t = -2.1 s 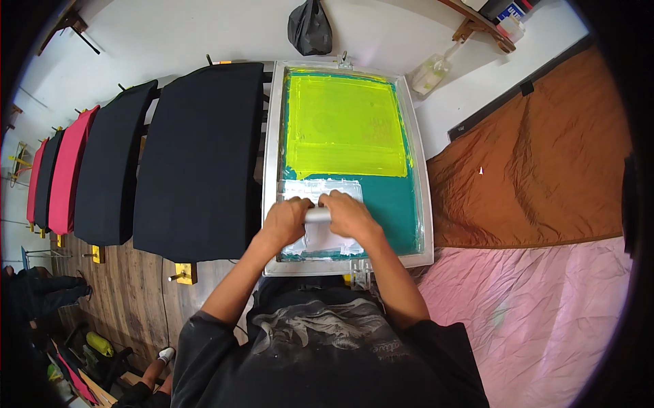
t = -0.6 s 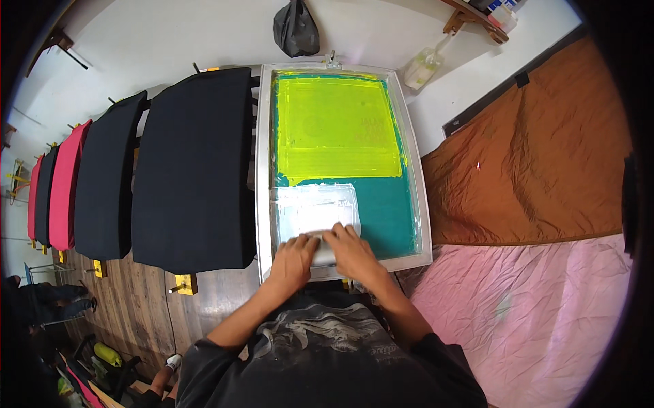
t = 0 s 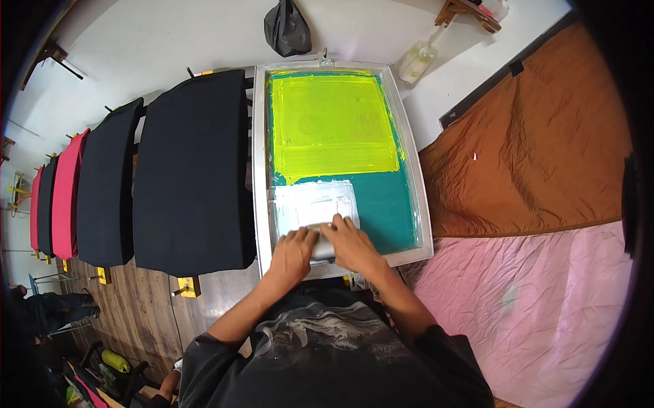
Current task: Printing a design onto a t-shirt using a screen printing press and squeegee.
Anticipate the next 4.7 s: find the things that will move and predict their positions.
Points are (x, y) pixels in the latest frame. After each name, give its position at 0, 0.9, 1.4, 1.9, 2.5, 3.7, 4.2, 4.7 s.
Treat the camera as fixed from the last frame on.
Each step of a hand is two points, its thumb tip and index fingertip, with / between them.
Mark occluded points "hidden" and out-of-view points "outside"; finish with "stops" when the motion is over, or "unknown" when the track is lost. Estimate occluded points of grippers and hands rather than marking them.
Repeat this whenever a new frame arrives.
small metal-handled squeegee: (321, 243) (324, 240) (323, 253) (316, 225) (317, 219) (320, 229) (310, 245) (305, 206)
left hand: (303, 251)/(314, 235) (305, 247)/(316, 234) (306, 259)/(315, 240) (301, 233)/(311, 220) (300, 225)/(309, 215) (302, 233)/(309, 228) (296, 249)/(307, 235) (291, 210)/(301, 200)
right hand: (341, 248)/(326, 229) (344, 247)/(329, 229) (339, 258)/(325, 240) (337, 231)/(323, 214) (337, 223)/(324, 210) (338, 233)/(326, 223) (328, 245)/(322, 237) (323, 210)/(316, 203)

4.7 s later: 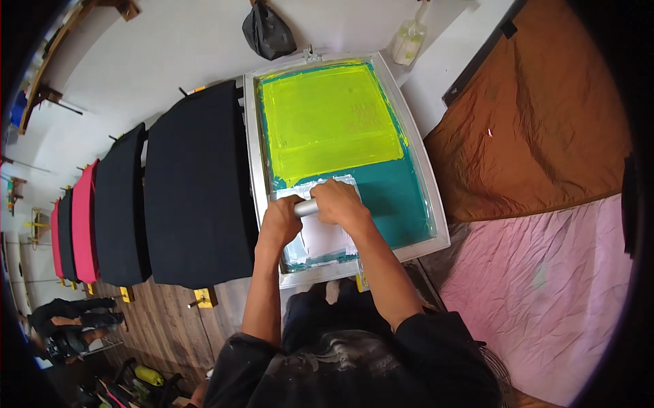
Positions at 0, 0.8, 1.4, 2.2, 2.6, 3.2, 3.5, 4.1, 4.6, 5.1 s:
small metal-handled squeegee: (308, 207) (330, 227) (338, 245) (343, 251) (330, 195) (329, 214) (333, 226) (334, 242) (333, 257) (321, 199)
left hand: (293, 213)/(303, 202) (312, 237)/(318, 228) (319, 252)/(326, 240) (323, 258)/(328, 248) (310, 207)/(316, 197) (313, 225)/(319, 210) (315, 235)/(321, 221) (317, 251)/(320, 240) (316, 264)/(323, 247) (303, 211)/(310, 200)
right hand: (327, 210)/(319, 202) (347, 230)/(332, 218) (354, 246)/(340, 233) (358, 251)/(343, 238) (345, 199)/(333, 192) (345, 218)/(332, 206) (346, 229)/(336, 216) (352, 246)/(340, 236) (353, 257)/(339, 240) (342, 205)/(329, 197)

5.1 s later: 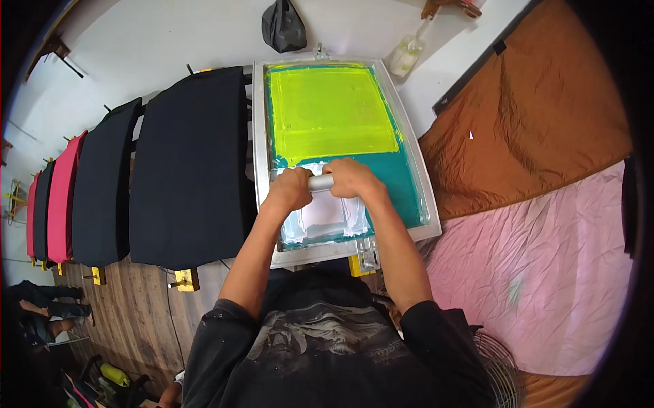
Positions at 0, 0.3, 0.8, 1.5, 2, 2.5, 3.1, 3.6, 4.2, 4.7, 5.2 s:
small metal-handled squeegee: (320, 183) (324, 203) (329, 237) (332, 236) (331, 233) (333, 235) (334, 235) (333, 231) (331, 232) (334, 202) (339, 237)
left hand: (302, 193)/(309, 184) (304, 210)/(314, 197) (311, 246)/(320, 228) (310, 246)/(320, 227) (307, 241)/(320, 225) (308, 245)/(322, 226) (308, 245)/(320, 226) (307, 241)/(320, 224) (312, 240)/(322, 225) (317, 217)/(321, 206) (322, 244)/(327, 230)
right hand: (341, 189)/(328, 181) (344, 207)/(330, 196) (349, 244)/(336, 227) (374, 268)/(366, 272) (372, 268)/(366, 282) (373, 267)/(366, 278) (372, 267)/(366, 278) (370, 266)/(364, 277) (341, 237)/(342, 212) (352, 209)/(342, 204) (356, 240)/(343, 222)

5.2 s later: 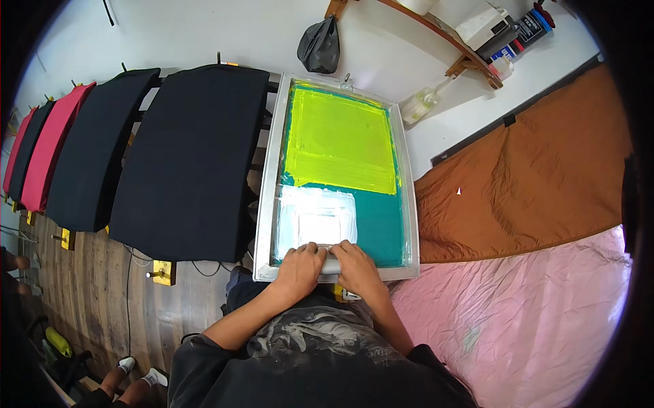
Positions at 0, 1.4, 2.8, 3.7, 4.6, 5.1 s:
small metal-handled squeegee: (328, 262) (335, 213) (312, 243) (327, 260) (330, 245) (329, 263)
left hand: (311, 266)/(319, 254) (317, 219)/(322, 212) (294, 250)/(299, 240) (307, 263)/(318, 249) (311, 247)/(319, 237) (311, 267)/(318, 255)
right hand: (343, 268)/(334, 249) (351, 220)/(342, 211) (328, 246)/(321, 237) (343, 266)/(333, 250) (347, 249)/(337, 235) (343, 270)/(334, 253)

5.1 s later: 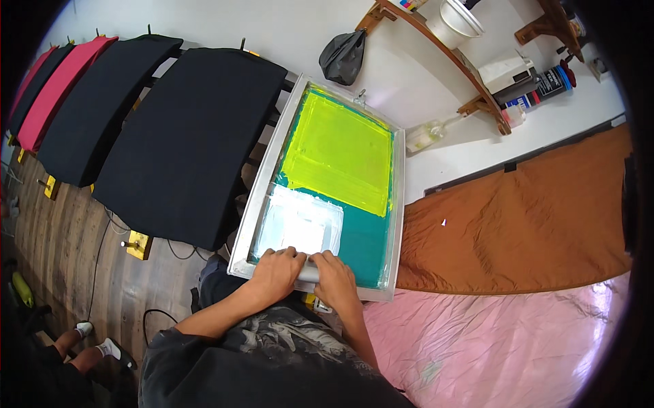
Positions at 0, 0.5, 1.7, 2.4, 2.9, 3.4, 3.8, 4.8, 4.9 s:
small metal-handled squeegee: (308, 270) (308, 255) (305, 259) (299, 268) (304, 259) (325, 228) (317, 263) (303, 269) (309, 245)
left hand: (289, 270)/(299, 259) (290, 259)/(303, 244) (286, 261)/(303, 247) (278, 269)/(297, 255) (283, 263)/(299, 251) (303, 233)/(315, 224) (297, 265)/(306, 255) (281, 272)/(297, 258) (288, 248)/(302, 236)
right hand: (320, 280)/(315, 261) (318, 268)/(316, 247) (319, 270)/(313, 249) (314, 279)/(309, 260) (317, 272)/(313, 252) (338, 240)/(332, 226) (330, 270)/(324, 257) (319, 279)/(312, 261) (324, 255)/(319, 240)

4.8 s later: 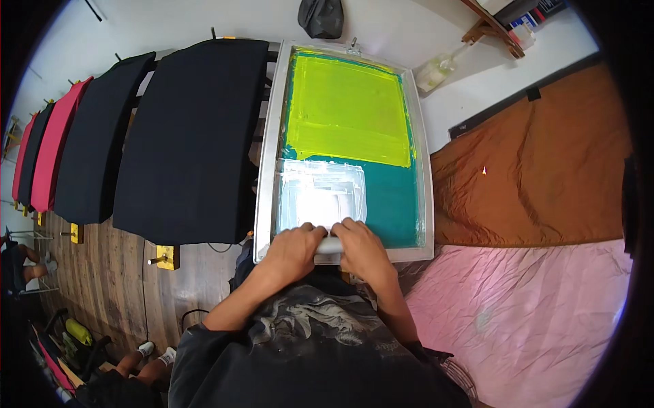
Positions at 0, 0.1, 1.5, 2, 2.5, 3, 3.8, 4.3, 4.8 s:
small metal-handled squeegee: (328, 244) (330, 217) (321, 235) (329, 235) (326, 220) (331, 220) (328, 239) (328, 238) (329, 190)
left hand: (305, 252)/(320, 233) (308, 225)/(320, 209) (301, 238)/(316, 225) (307, 242)/(319, 228) (306, 229)/(318, 212) (310, 232)/(323, 213) (310, 249)/(321, 229) (308, 249)/(323, 228) (309, 200)/(319, 188)
right hand: (347, 251)/(337, 234) (349, 224)/(339, 209) (341, 240)/(332, 222) (346, 242)/(337, 225) (344, 228)/(335, 210) (348, 228)/(338, 210) (346, 248)/(335, 229) (347, 250)/(336, 230) (348, 199)/(337, 186)

